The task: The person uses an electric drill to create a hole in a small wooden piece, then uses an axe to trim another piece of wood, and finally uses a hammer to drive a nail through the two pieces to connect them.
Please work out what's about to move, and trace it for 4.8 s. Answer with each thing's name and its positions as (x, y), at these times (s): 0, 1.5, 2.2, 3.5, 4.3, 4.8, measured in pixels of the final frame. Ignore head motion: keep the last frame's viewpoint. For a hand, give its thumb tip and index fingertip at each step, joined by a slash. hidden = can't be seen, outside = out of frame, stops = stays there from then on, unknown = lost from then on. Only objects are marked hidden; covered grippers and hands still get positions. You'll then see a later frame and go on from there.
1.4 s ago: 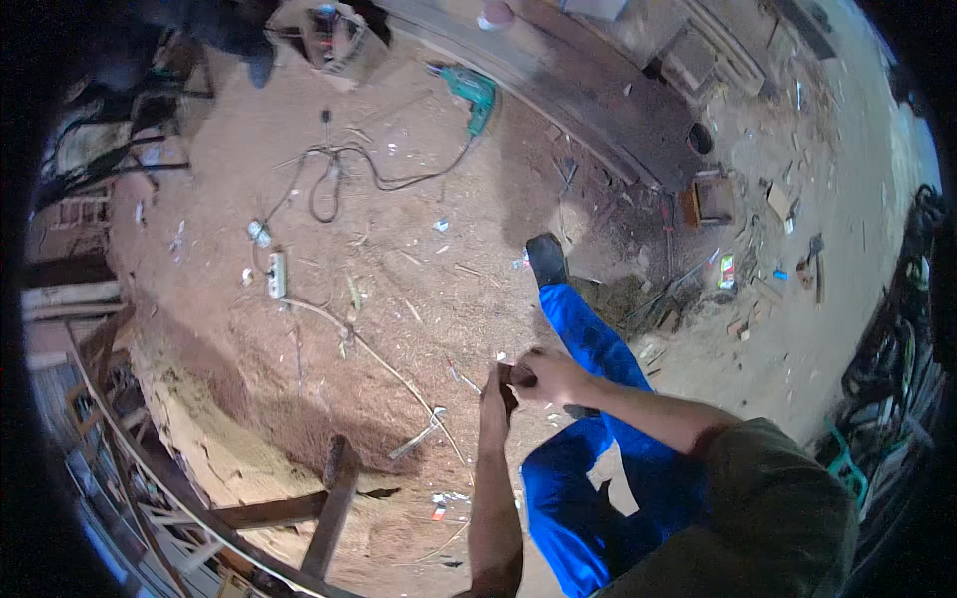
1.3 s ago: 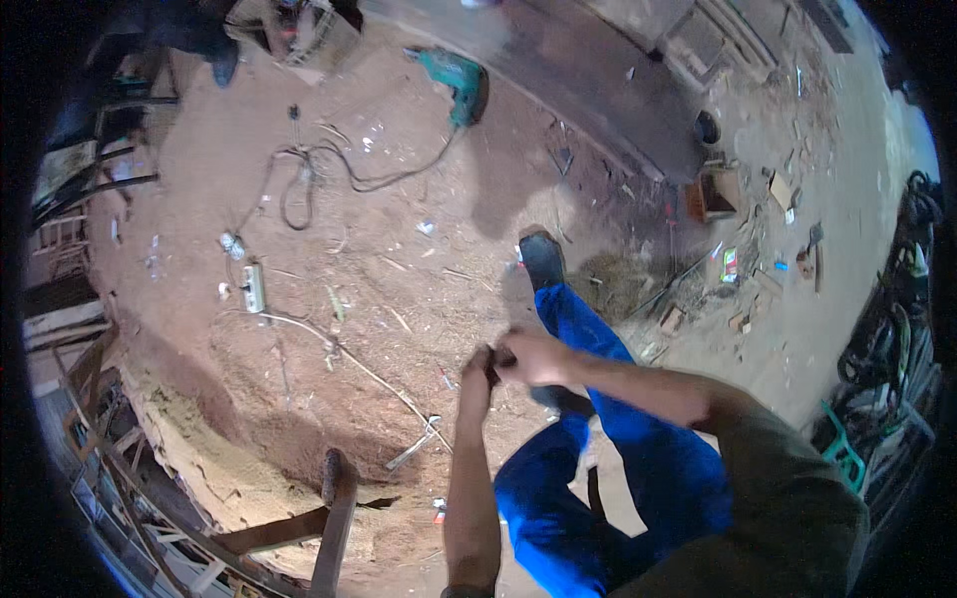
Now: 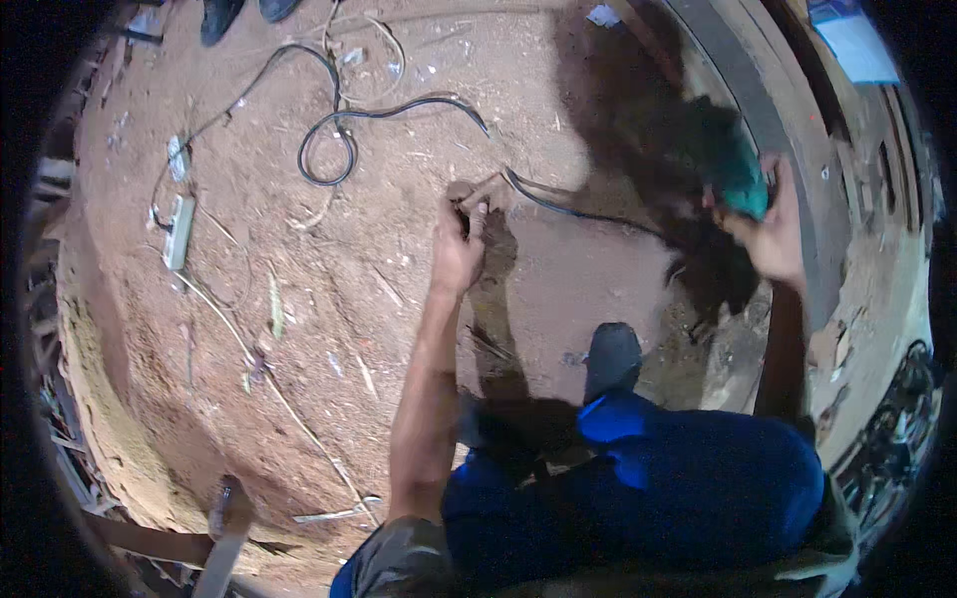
green electric drill: (725, 157) (536, 247) (535, 250) (516, 267) (516, 256) (521, 256)
small wooden piece: (481, 196) (497, 210) stops
left hand: (483, 203)/(462, 190) (496, 228)/(478, 201) stops
right hand: (718, 212)/(747, 173) (656, 265)/(679, 199) (650, 271)/(669, 205) (641, 305)/(643, 271) (642, 309)/(651, 266) (655, 311)/(648, 265)

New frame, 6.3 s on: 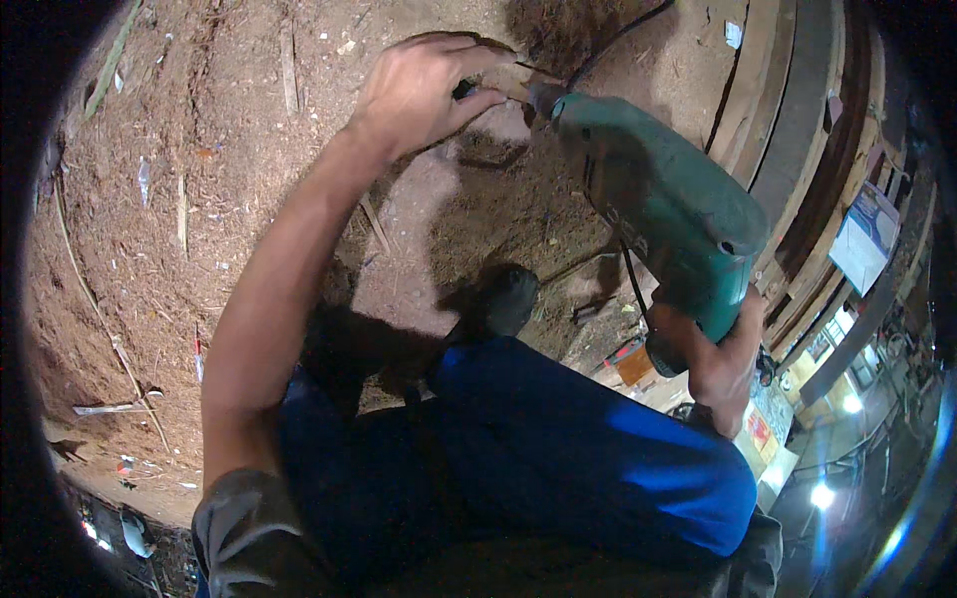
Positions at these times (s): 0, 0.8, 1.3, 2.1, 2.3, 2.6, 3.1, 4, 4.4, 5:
green electric drill: (668, 194) (677, 178) (678, 175) (670, 205) (667, 203) (681, 207) (769, 250) (456, 80) (415, 77) (415, 77)
small wooden piece: (511, 81) (518, 84) (515, 82) (508, 81) (508, 79) (507, 79) (517, 77) (66, 435) outside outside
right hand: (669, 314)/(699, 268) (667, 323)/(710, 273) (661, 325)/(707, 274) (643, 330)/(646, 288) (651, 322)/(653, 275) (649, 332)/(652, 280) (724, 354)/(723, 296) (498, 162)/(511, 104) (444, 249)/(480, 191) outside

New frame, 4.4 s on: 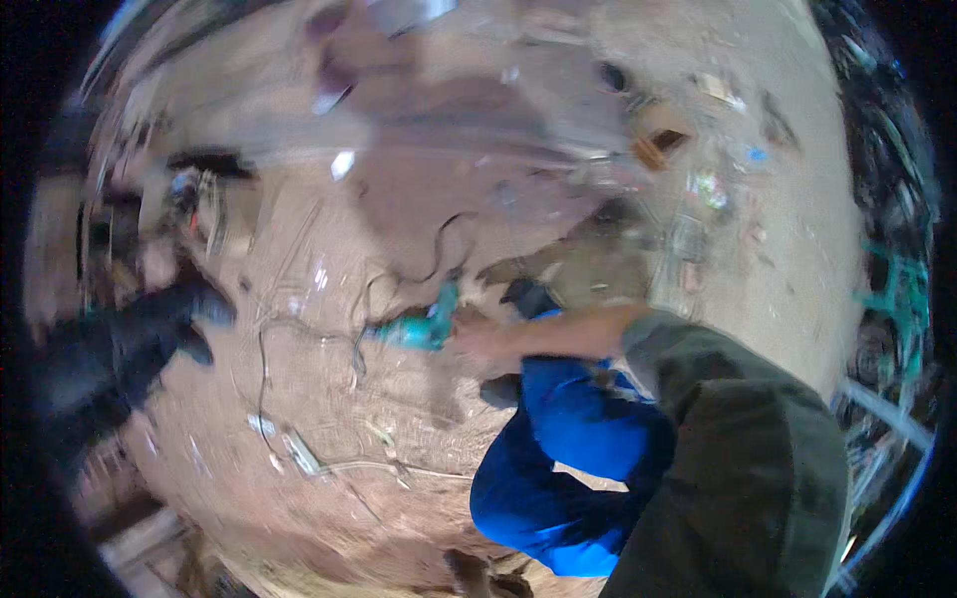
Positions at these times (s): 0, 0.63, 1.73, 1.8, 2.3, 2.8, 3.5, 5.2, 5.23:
small wooden piece: (511, 522) (683, 533) (856, 205) (845, 196) (746, 173) (714, 170) stops
left hand: (458, 524)/(468, 522) (670, 525)/(649, 540) (847, 276)/(836, 269) (846, 274)/(836, 267) (777, 235)/(770, 236) (721, 179)/(717, 179) stops
right hand: (463, 344)/(448, 328) (715, 536)/(693, 534) (859, 210)/(856, 217) (847, 197)/(846, 204) (747, 169)/(740, 164) (716, 163)/(707, 157) (716, 167)/(708, 163) (771, 102)/(770, 95) (772, 107)/(772, 101)

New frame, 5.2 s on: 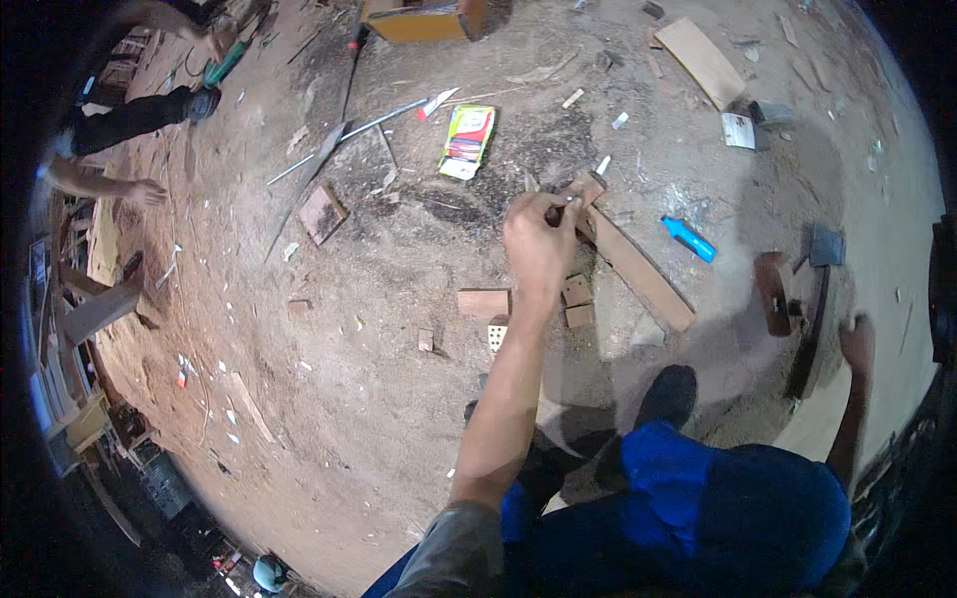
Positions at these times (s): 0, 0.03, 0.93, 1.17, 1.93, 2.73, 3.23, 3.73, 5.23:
small wooden piece: (583, 191) (585, 191) (585, 189) (586, 189) (555, 189) (554, 191) (581, 190) stops
axe with wooden handle: (822, 299) (822, 299) (843, 292) (862, 260) (634, 255) (631, 260) (672, 272) (682, 285) (684, 286)
left hand: (574, 204)/(561, 205) (574, 206)/(562, 205) (579, 201)/(566, 200) (579, 202)/(566, 199) (574, 200)/(559, 193) (572, 199)/(559, 193) (587, 209)/(568, 194) (581, 208)/(569, 186) (586, 205)/(577, 185)
right hand: (845, 322)/(853, 314) (838, 334)/(847, 328) (837, 334)/(832, 340) (828, 345)/(829, 336) (674, 323)/(680, 300) (675, 330)/(684, 296) (695, 345)/(703, 332) (695, 343)/(701, 339) (705, 338)/(713, 289)

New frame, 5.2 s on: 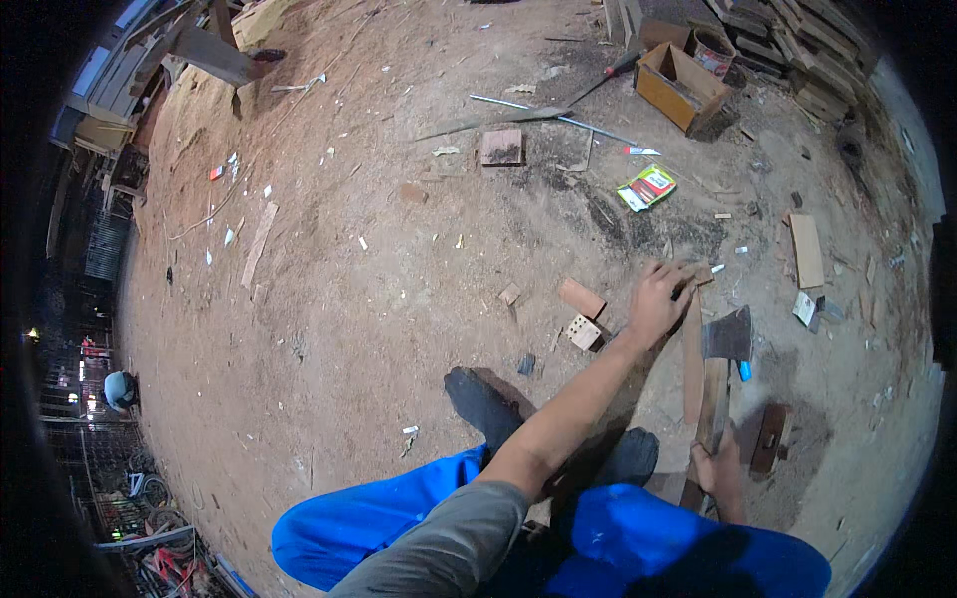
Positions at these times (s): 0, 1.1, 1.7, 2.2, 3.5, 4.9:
axe with wooden handle: (716, 389) (727, 351) (722, 353) (713, 356) (708, 363) (705, 364)
left hand: (689, 288)/(693, 271) (689, 287)/(686, 269) (681, 285)/(682, 264) (679, 288)/(678, 272) (667, 286)/(663, 269) (665, 272)/(657, 261)
right hand: (698, 449)/(724, 415) (714, 405)/(734, 380) (711, 403)/(734, 375) (700, 409)/(722, 383) stops

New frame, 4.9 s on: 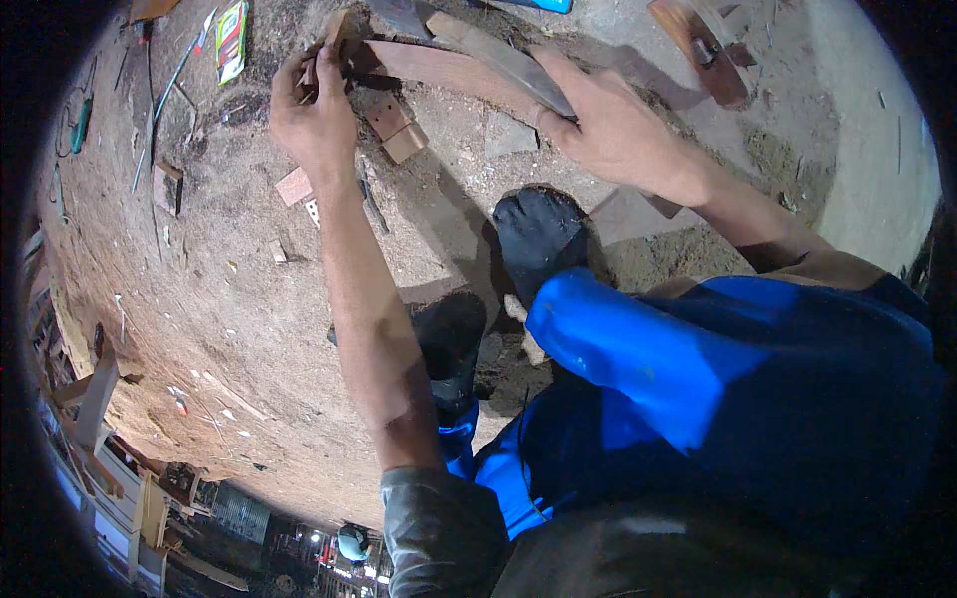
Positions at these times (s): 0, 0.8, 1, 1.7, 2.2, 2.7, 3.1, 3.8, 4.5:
small wooden piece: (341, 33) (315, 42) (324, 38) (332, 53) (344, 33) (349, 33) (346, 49) (337, 45) (350, 40)
axe with wooden handle: (486, 55) (494, 55) (496, 55) (511, 59) (489, 47) (502, 37) (456, 41) (438, 35) (435, 21)
left hand: (326, 54)/(316, 55) (309, 64)/(300, 63) (314, 60)/(306, 61) (323, 64)/(309, 60) (343, 64)/(323, 59) (354, 63)/(324, 54) (361, 55)/(338, 49) (355, 53)/(332, 42) (348, 47)/(333, 45)
right hand: (545, 112)/(537, 53) (544, 109)/(536, 52) (543, 107)/(536, 51) (552, 111)/(549, 52) (550, 111)/(547, 52) (562, 108)/(549, 49) (536, 114)/(517, 44) (519, 106)/(502, 33) (512, 88)/(494, 12)

